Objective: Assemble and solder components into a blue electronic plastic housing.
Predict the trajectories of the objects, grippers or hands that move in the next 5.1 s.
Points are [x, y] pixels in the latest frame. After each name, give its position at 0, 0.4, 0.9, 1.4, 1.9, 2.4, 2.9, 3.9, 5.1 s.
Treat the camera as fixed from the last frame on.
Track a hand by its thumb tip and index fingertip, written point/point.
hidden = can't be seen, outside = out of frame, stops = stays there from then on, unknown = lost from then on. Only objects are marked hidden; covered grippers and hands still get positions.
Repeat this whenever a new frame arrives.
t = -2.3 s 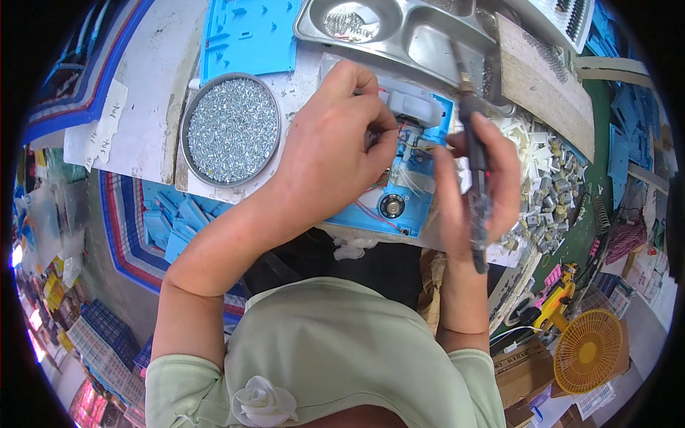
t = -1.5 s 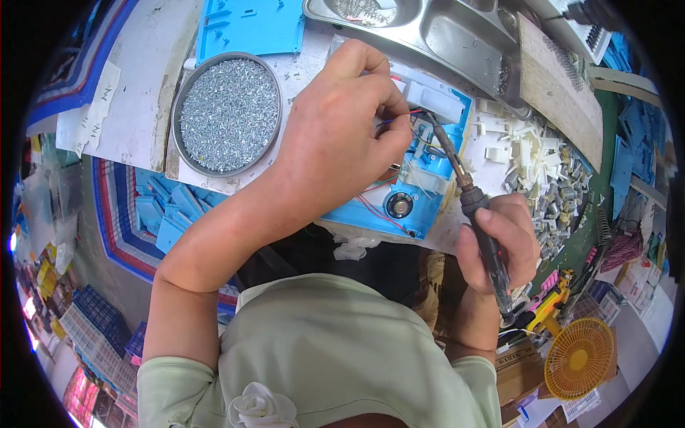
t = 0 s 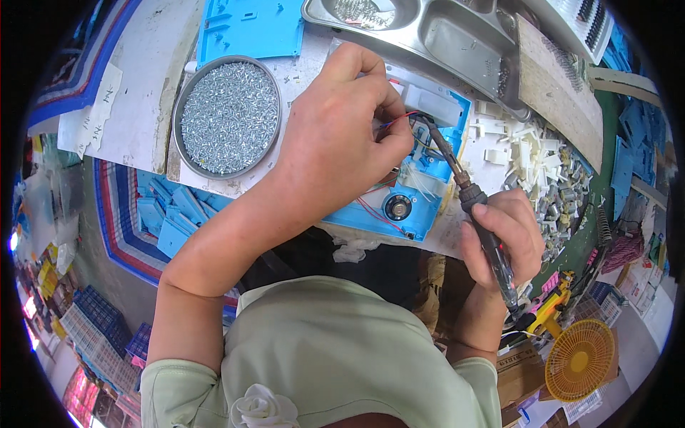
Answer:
black soldering iron: [477, 212] [472, 204] [473, 202] [483, 213] [516, 228] [481, 163] [501, 255] [477, 249] [477, 254]
left hand: [395, 121]/[391, 110] [392, 122]/[390, 112] [393, 119]/[389, 110] [392, 120]/[389, 109] [404, 171]/[416, 150] [414, 164]/[416, 157] [392, 187]/[402, 180] [387, 189]/[394, 179] [386, 191]/[397, 188]
right hand: [461, 217]/[477, 205] [458, 210]/[472, 197] [458, 208]/[472, 191] [464, 221]/[485, 205] [493, 235]/[523, 223] [442, 182]/[480, 145] [494, 264]/[510, 240] [469, 260]/[478, 234] [468, 265]/[479, 241]

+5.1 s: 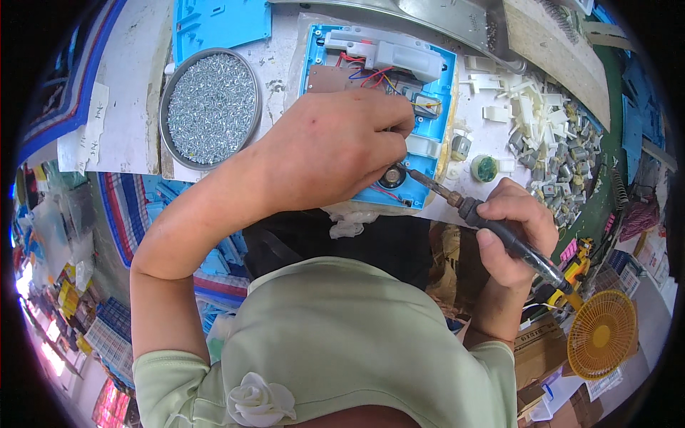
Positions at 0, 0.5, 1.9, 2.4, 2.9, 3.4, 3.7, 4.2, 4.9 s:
black soldering iron: [484, 219] [485, 220] [548, 247] [618, 221] hidden hidden hidden hidden hidden
left hand: [378, 159]/[387, 154] [382, 160]/[387, 154] [369, 183]/[393, 171] [315, 143]/[321, 114] [348, 163]/[384, 145] [384, 119]/[419, 97] [379, 116]/[417, 94] [397, 103]/[412, 88] [397, 95]/[407, 73]
right hand: [475, 232]/[485, 205] [478, 232]/[488, 204] [544, 256]/[556, 238] [621, 229]/[620, 221] [458, 151]/[466, 143] [431, 109]/[457, 112] [442, 110]/[453, 111] [438, 109]/[448, 126] [619, 114]/[621, 115]

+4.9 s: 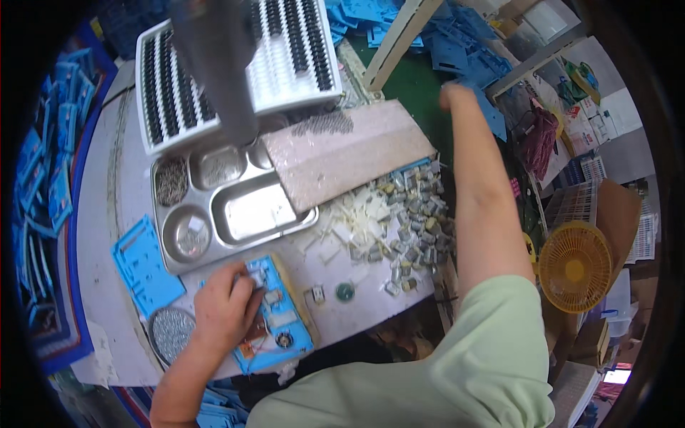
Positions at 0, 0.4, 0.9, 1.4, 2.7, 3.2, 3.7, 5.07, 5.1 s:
blue plastic housing cover: [489, 112] [461, 99] [482, 100] [261, 294] [255, 313] stops
left hand: [258, 293]/[250, 284] [253, 308]/[245, 296] [252, 297]/[245, 276] [246, 337]/[245, 299] [236, 331]/[211, 300] [246, 348]/[224, 325] [188, 349]/[183, 349] [207, 309]/[203, 308] [207, 310]/[203, 309]
right hand: [442, 103]/[446, 99] [459, 106]/[470, 103] [474, 77]/[477, 78] [300, 348]/[295, 316] [300, 323]/[302, 279] [300, 332]/[277, 293] [237, 335]/[226, 326] [267, 248]/[262, 244] [267, 248]/[262, 243]

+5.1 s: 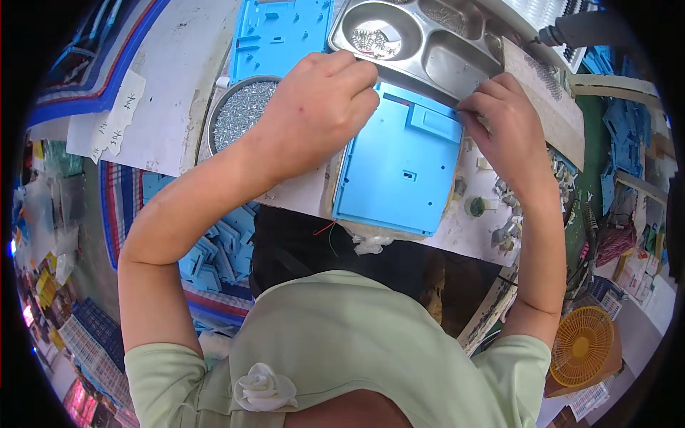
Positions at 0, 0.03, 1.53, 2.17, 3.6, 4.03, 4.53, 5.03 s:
gray electric screwdriver: [592, 29] [592, 29] [592, 29] [592, 29] hidden [571, 261] [567, 247] [575, 248]
left hand: [358, 113]/[357, 108] [358, 114]/[356, 109] [247, 105]/[242, 104] [384, 197]/[391, 190] [386, 201]/[398, 196] [390, 210]/[394, 203] [312, 150]/[302, 128] [277, 114]/[265, 118]
right hand: [467, 116]/[468, 110] [467, 116]/[468, 109] [462, 172]/[468, 169] [447, 177]/[449, 161] [589, 20]/outside [588, 354]/[582, 267] [594, 310]/[585, 248] [594, 290]/[583, 233]

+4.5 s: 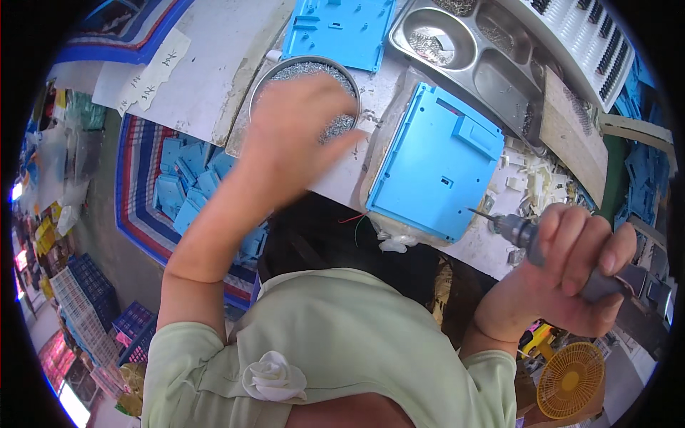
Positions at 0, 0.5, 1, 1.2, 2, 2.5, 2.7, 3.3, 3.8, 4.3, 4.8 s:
gray electric screwdriver: [583, 270] [590, 272] [590, 286] [590, 280] [592, 257] [590, 261] [588, 285] [576, 334] [580, 322] [563, 318] [549, 318]
left hand: [356, 137]/[351, 113] [326, 97]/[312, 98] [459, 210]/[472, 199] [462, 210]/[479, 200] [464, 186]/[475, 181] [458, 178]/[473, 174] [459, 208]/[461, 205] [463, 220]/[465, 229] [446, 222]/[461, 216] [435, 190]/[447, 184] [437, 191]/[452, 184]
right hand: [609, 323]/[607, 264] [608, 307]/[605, 252] [610, 344]/[621, 279] unknown

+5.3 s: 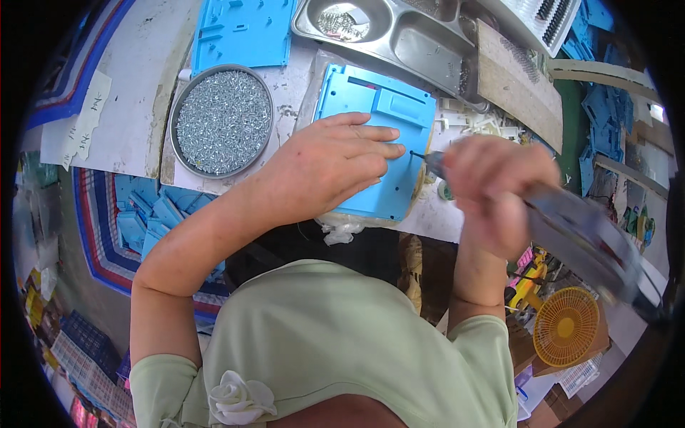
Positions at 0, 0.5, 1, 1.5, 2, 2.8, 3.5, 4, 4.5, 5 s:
gray electric screwdriver: [546, 214] [564, 105] [567, 106] [587, 124] [598, 199] [585, 206] [569, 111] [551, 68] [535, 154] [491, 63]
left hand: [371, 179]/[382, 170] [367, 186]/[376, 176] [364, 190]/[371, 183] [367, 189]/[376, 177] [410, 137]/[394, 131] [392, 182]/[397, 171] [348, 177]/[348, 170] [353, 178]/[361, 164] [338, 164]/[341, 152] [248, 124]/[239, 113]
right hand: [471, 219]/[488, 209] [525, 84]/[511, 85] [525, 110]/[514, 87] [616, 169]/[598, 112] [626, 285]/[619, 230] [607, 294]/[598, 234] [559, 105]/[531, 76] [523, 61]/[504, 52] [583, 309]/[548, 187] [587, 95]/[498, 31]

